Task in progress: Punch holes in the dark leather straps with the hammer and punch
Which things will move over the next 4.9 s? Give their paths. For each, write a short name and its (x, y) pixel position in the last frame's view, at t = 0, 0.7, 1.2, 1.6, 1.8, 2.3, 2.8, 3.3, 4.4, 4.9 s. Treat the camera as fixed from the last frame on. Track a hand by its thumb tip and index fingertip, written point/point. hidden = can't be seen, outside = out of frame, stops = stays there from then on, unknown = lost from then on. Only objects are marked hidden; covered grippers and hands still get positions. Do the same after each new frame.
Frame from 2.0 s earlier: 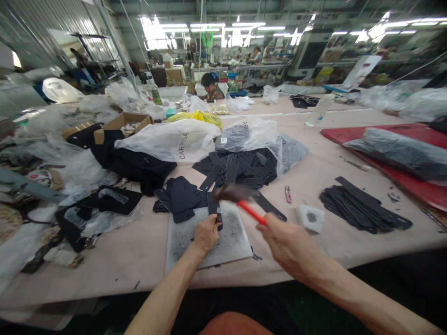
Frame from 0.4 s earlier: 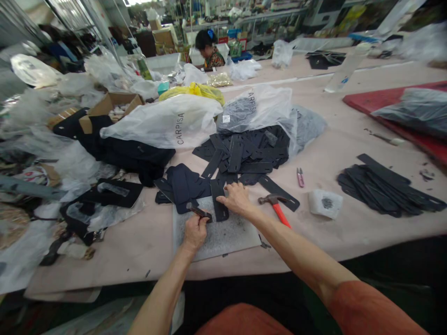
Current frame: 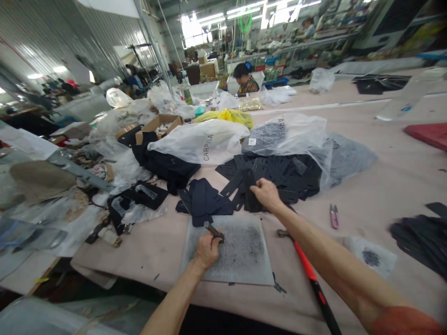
dark leather strap: (304, 227) (304, 227) (304, 227) (304, 227) (304, 227) (304, 227) (304, 227) (288, 219) hidden hidden
dark leather strap: (232, 185) (232, 185) (232, 185) (232, 185) (232, 185) (244, 189) stops
right hand: (255, 187)/(256, 188) (195, 202)/(207, 194) (218, 198)/(224, 199) (242, 198)/(242, 194) (248, 192)/(248, 189) (243, 193)/(241, 188) (244, 208)/(246, 205) (293, 220)/(297, 217) (225, 191)/(229, 188) (197, 204)/(204, 195)

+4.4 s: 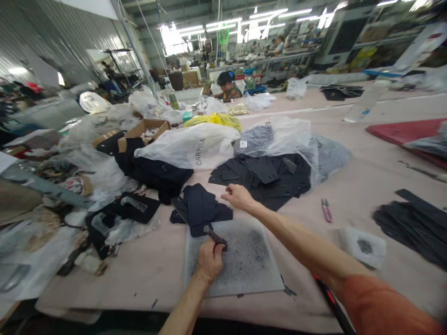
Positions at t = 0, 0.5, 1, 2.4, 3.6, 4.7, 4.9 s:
metal hole punch: (216, 237) (218, 239) (218, 238) (214, 237) (230, 222) (235, 222) (239, 224)
dark leather strap: hidden (203, 204) (233, 214) (250, 265) (242, 257) (243, 258) (245, 261)
left hand: (219, 244)/(224, 240) (219, 245)/(224, 243) (220, 245)/(223, 242) (221, 243)/(223, 240) (239, 228)/(241, 227) stops
right hand: (224, 195)/(228, 191) (195, 212)/(201, 201) (236, 217)/(231, 223) (242, 243)/(240, 248) (242, 269)/(243, 248) (244, 267)/(243, 246) (274, 262)/(270, 246)

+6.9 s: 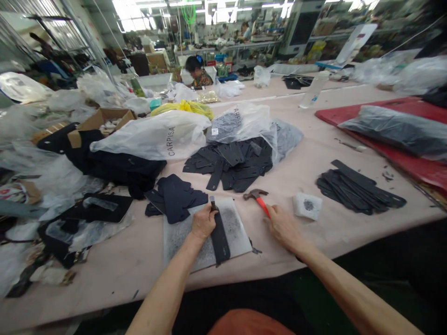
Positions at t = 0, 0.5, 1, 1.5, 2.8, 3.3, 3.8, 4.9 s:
claw hammer with orange and black handle: (269, 214) (276, 220) (276, 220) (276, 220) (271, 228) (269, 222) hidden (275, 224)
metal hole punch: (213, 205) (196, 196) (192, 214) (202, 217) (211, 214) (215, 217) (216, 220) (189, 214)
dark leather strap: (219, 236) (217, 235) (212, 211) stops
left hand: (212, 211)/(214, 211) (205, 202)/(206, 203) (201, 218)/(203, 217) (209, 221)/(212, 218) (213, 221)/(216, 219) (213, 222)/(215, 220) (213, 223)/(215, 221) (197, 220)/(199, 220)
right hand: (265, 216)/(265, 210) (217, 265)/(216, 234) (213, 235)/(212, 208) (222, 227)/(218, 213) (266, 230)/(268, 230) (273, 221)/(277, 227) unknown

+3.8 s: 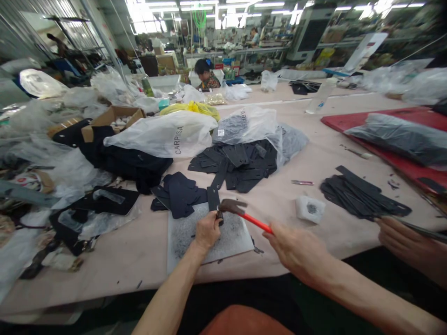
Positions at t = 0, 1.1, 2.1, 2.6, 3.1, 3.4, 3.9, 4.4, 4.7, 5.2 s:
metal hole punch: (219, 218) (194, 210) (200, 223) (199, 222) (195, 221) (194, 220) (206, 201) (207, 201) (212, 202) (217, 204)
dark leather strap: hidden hidden (176, 194) (180, 190) (221, 229) (219, 229) (218, 233) stops
left hand: (217, 220)/(219, 218) (201, 216)/(203, 216) (199, 229)/(203, 225) (199, 228)/(203, 224) (200, 225)/(204, 221) (200, 223)/(203, 220) (213, 204)/(215, 203) (215, 205)/(217, 204) stops

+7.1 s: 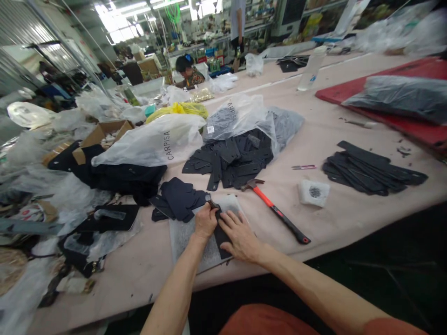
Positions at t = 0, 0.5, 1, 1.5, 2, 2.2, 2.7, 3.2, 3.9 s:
claw hammer with orange and black handle: (274, 208) (274, 208) (274, 208) (274, 208) (274, 208) (274, 208) (271, 217) (267, 198) (280, 216)
metal hole punch: (212, 203) (197, 212) (200, 216) (204, 215) (211, 216) (213, 216) (216, 215) stops
dark leather strap: (222, 234) (217, 216) (214, 207) stops
left hand: (213, 207)/(214, 207) (206, 215)/(208, 214) (208, 220)/(212, 217) (213, 218)/(217, 215) (216, 219)/(219, 215) stops
right hand: (224, 240)/(219, 219) (220, 231)/(217, 212) (227, 227)/(219, 215) (228, 225)/(221, 212) (230, 223)/(223, 212) (252, 210)/(251, 200) (264, 208)/(266, 216) (265, 209)/(277, 217) (276, 213)/(279, 219)

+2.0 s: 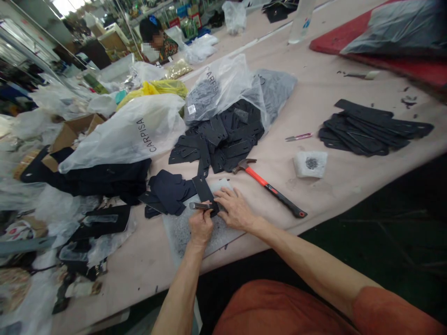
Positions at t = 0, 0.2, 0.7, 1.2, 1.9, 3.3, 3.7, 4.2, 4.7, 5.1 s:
claw hammer with orange and black handle: (268, 186) (268, 186) (262, 200) (247, 189) (273, 196) (249, 184) stops
metal hole punch: (203, 207) (204, 206) (208, 204) (211, 204) (209, 205) (186, 217) (190, 216) (188, 216) (185, 217) (181, 213)
dark leather strap: (205, 195) (206, 195) (206, 195) (206, 195) (206, 195) (203, 174) hidden hidden hidden hidden
dark leather strap: hidden hidden hidden hidden hidden hidden (158, 195) (168, 188) (216, 219) (214, 221)
left hand: (208, 209)/(211, 204) (209, 209)/(212, 204) (209, 211)/(212, 207) (210, 211)/(212, 208) (209, 210)/(210, 207) (191, 221)/(196, 215) (192, 222)/(196, 216) (192, 221)/(196, 215) (191, 219)/(195, 214) (189, 214)/(192, 212)
right hand: (222, 211)/(214, 201) (244, 194)/(243, 183) (254, 192)/(258, 200) (245, 204)/(261, 209) (269, 194)/(272, 199) (198, 170)/(200, 161) (157, 202)/(166, 187) (176, 187)/(175, 181) (222, 222)/(216, 209) (215, 226)/(210, 207)

